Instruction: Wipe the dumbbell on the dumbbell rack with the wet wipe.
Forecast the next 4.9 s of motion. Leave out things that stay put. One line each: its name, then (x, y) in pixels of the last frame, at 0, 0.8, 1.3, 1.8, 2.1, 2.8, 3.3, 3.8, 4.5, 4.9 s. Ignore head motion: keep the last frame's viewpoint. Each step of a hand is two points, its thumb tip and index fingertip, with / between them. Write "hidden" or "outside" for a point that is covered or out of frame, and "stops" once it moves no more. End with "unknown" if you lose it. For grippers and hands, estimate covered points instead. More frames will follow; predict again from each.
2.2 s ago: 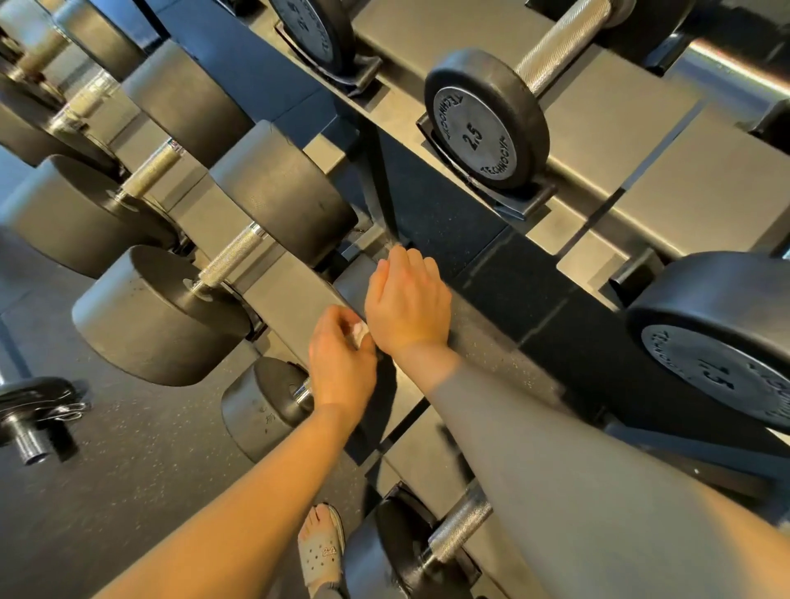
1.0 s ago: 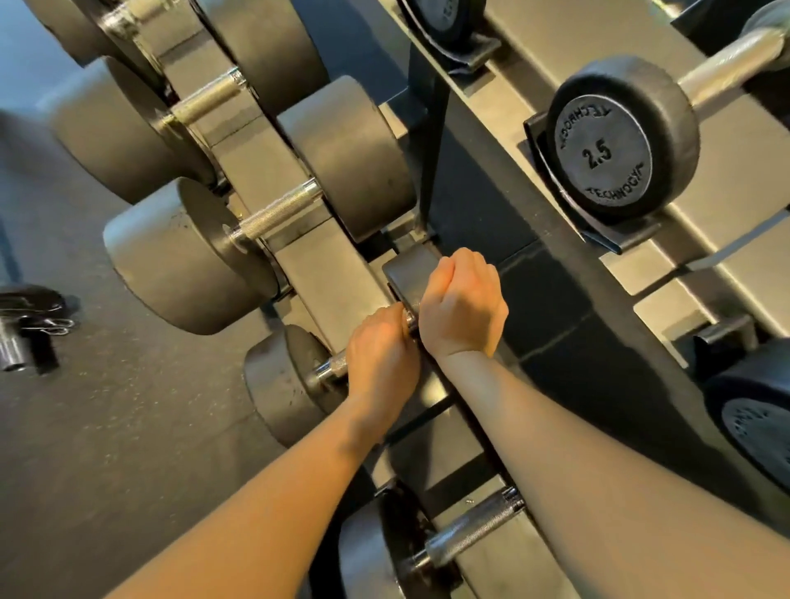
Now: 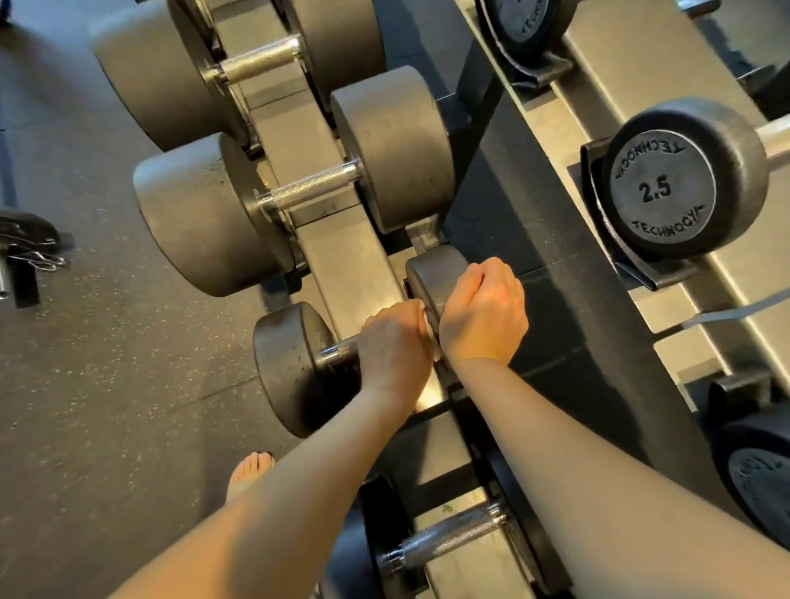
small white wet wipe: (426, 326) (416, 312) (428, 340) (422, 324) (421, 307) (386, 341) (361, 366) (336, 354) (330, 250) (299, 188)
left hand: (421, 317)/(425, 326) (427, 324)/(438, 318) (425, 340)/(422, 332) (425, 339)/(424, 328) (414, 305)/(416, 324) (383, 343)/(360, 338) (358, 349)/(349, 344) (328, 345)/(328, 353) (315, 245)/(336, 248) (188, 124)/(207, 133)
right hand: (479, 267)/(467, 285) (480, 267)/(466, 284) (478, 267)/(466, 286) (477, 268)/(466, 287) (479, 268)/(466, 285) (477, 265)/(466, 286) (474, 268)/(468, 277) (343, 356)/(335, 369) (306, 259)/(329, 241) (305, 191)/(301, 186)

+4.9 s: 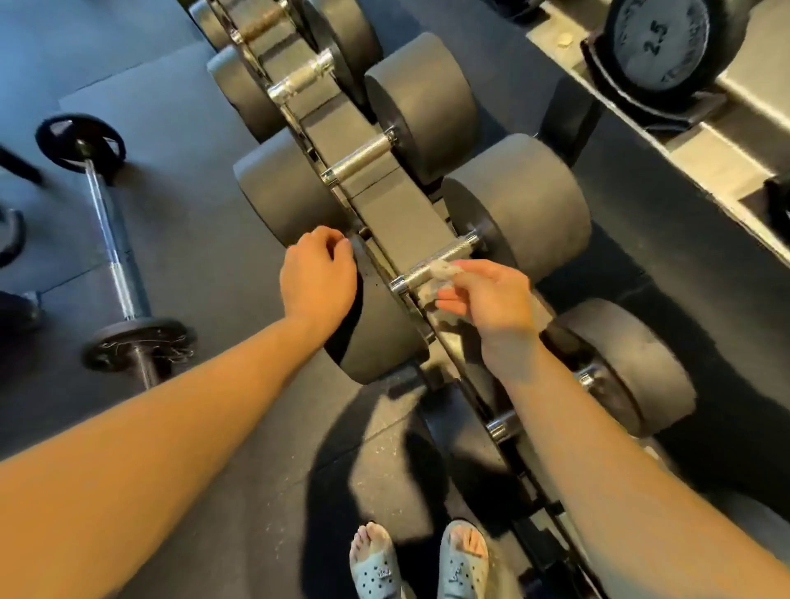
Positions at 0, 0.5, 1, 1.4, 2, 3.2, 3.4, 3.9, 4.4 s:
small white wet wipe: (442, 274) (389, 276) (398, 280) (414, 302) (416, 296) (406, 288) (438, 278) (419, 288) (436, 264)
right hand: (449, 276)/(442, 272) (399, 275)/(401, 280) (413, 303)/(398, 286) (387, 289)/(394, 293) (391, 271)/(402, 276) (401, 294)/(399, 290) (443, 275)/(444, 268) (429, 290)/(426, 279) (439, 266)/(445, 262)

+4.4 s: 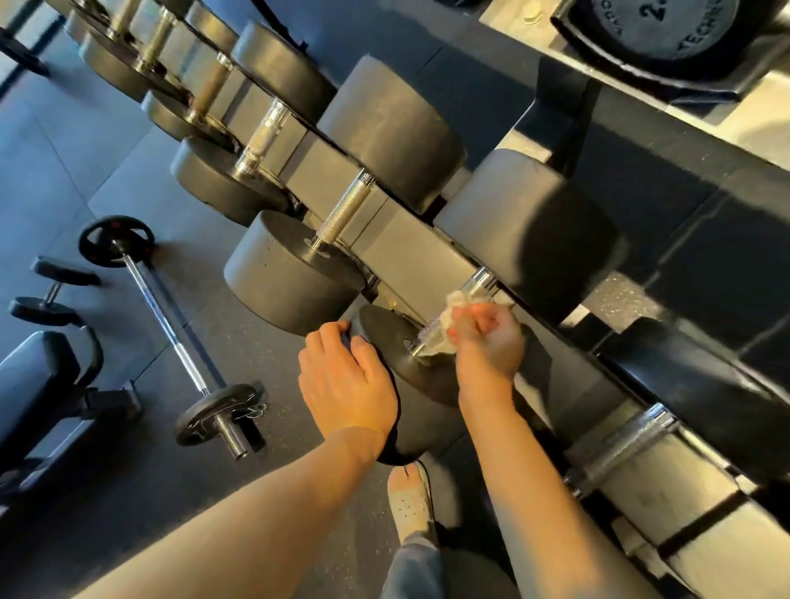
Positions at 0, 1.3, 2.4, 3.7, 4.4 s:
small white wet wipe: (452, 315) hidden (464, 286) (480, 282) (489, 301)
left hand: (353, 335)/(351, 327) (360, 337)/(355, 323) (364, 336)/(356, 327) (456, 290)/(475, 287) (471, 269)/(479, 280)
right hand: (455, 314)/(461, 312) (486, 286)/(464, 292) (470, 270)/(463, 309) (465, 309)/(443, 324) (527, 166)/(529, 145)

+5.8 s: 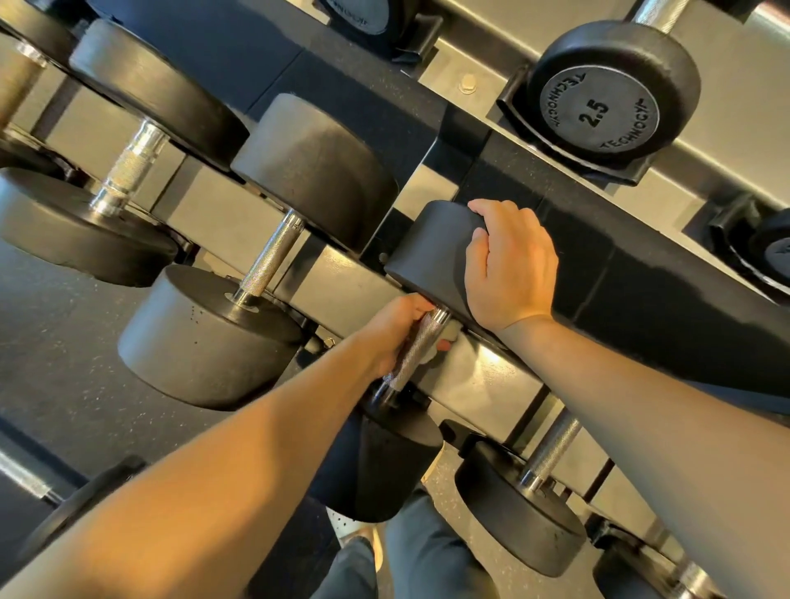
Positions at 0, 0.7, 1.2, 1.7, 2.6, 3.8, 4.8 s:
small white wet wipe: (423, 340) (436, 328) (426, 322) (415, 344) (435, 320) (399, 385) (414, 338)
left hand: (432, 308)/(448, 315) (431, 317)/(432, 314) (412, 318)/(418, 315) (406, 334)/(415, 333) (423, 309)/(434, 309) (393, 372)/(385, 365) (403, 321)/(402, 327)

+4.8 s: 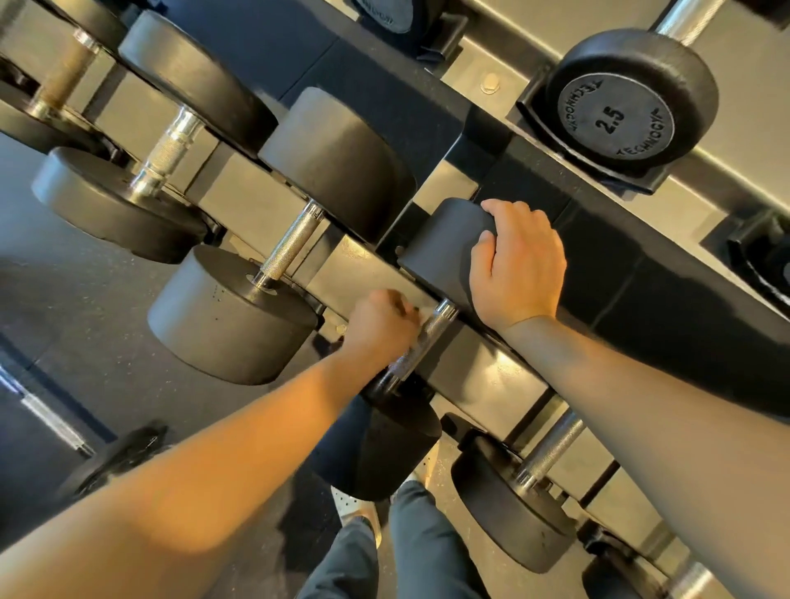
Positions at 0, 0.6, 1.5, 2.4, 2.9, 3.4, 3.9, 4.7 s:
small white wet wipe: (421, 331) (402, 376) (406, 352) (281, 259) (249, 274) (254, 275) (256, 280) (297, 249)
left hand: (412, 314)/(410, 320) (400, 372)/(385, 362) (398, 344)/(395, 348) (158, 241)/(180, 242) (166, 254)/(193, 259) (168, 255)/(190, 262) stops
right hand: (486, 230)/(489, 204) (484, 232)/(488, 208) (484, 234)/(491, 202) (291, 246)/(283, 243) (262, 277)/(269, 281) (261, 272)/(272, 278) (276, 289)/(259, 279) (299, 250)/(300, 246)

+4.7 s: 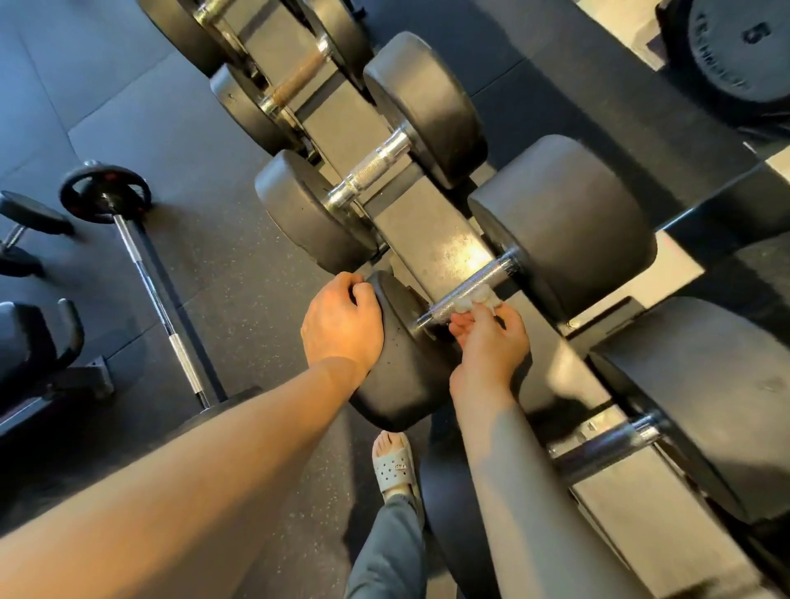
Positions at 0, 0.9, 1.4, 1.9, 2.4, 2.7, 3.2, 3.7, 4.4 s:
small white wet wipe: (475, 300) (462, 314) (468, 316) (504, 275) (502, 281) (506, 281) (486, 282) (463, 301) (463, 276)
left hand: (355, 281)/(370, 285) (355, 281)/(371, 285) (354, 282)/(370, 286) (354, 281)/(369, 283) (355, 283)/(371, 287) (355, 282)/(370, 284) (355, 283)/(372, 286) (359, 281)/(373, 287) (462, 268)/(476, 273)
right hand: (479, 303)/(479, 297) (467, 318)/(455, 317) (472, 312)/(459, 317) (508, 271)/(492, 281) (506, 275)/(496, 276) (499, 276)/(490, 263) (490, 274)/(480, 287) (463, 288)/(455, 312) (469, 300)/(455, 272)

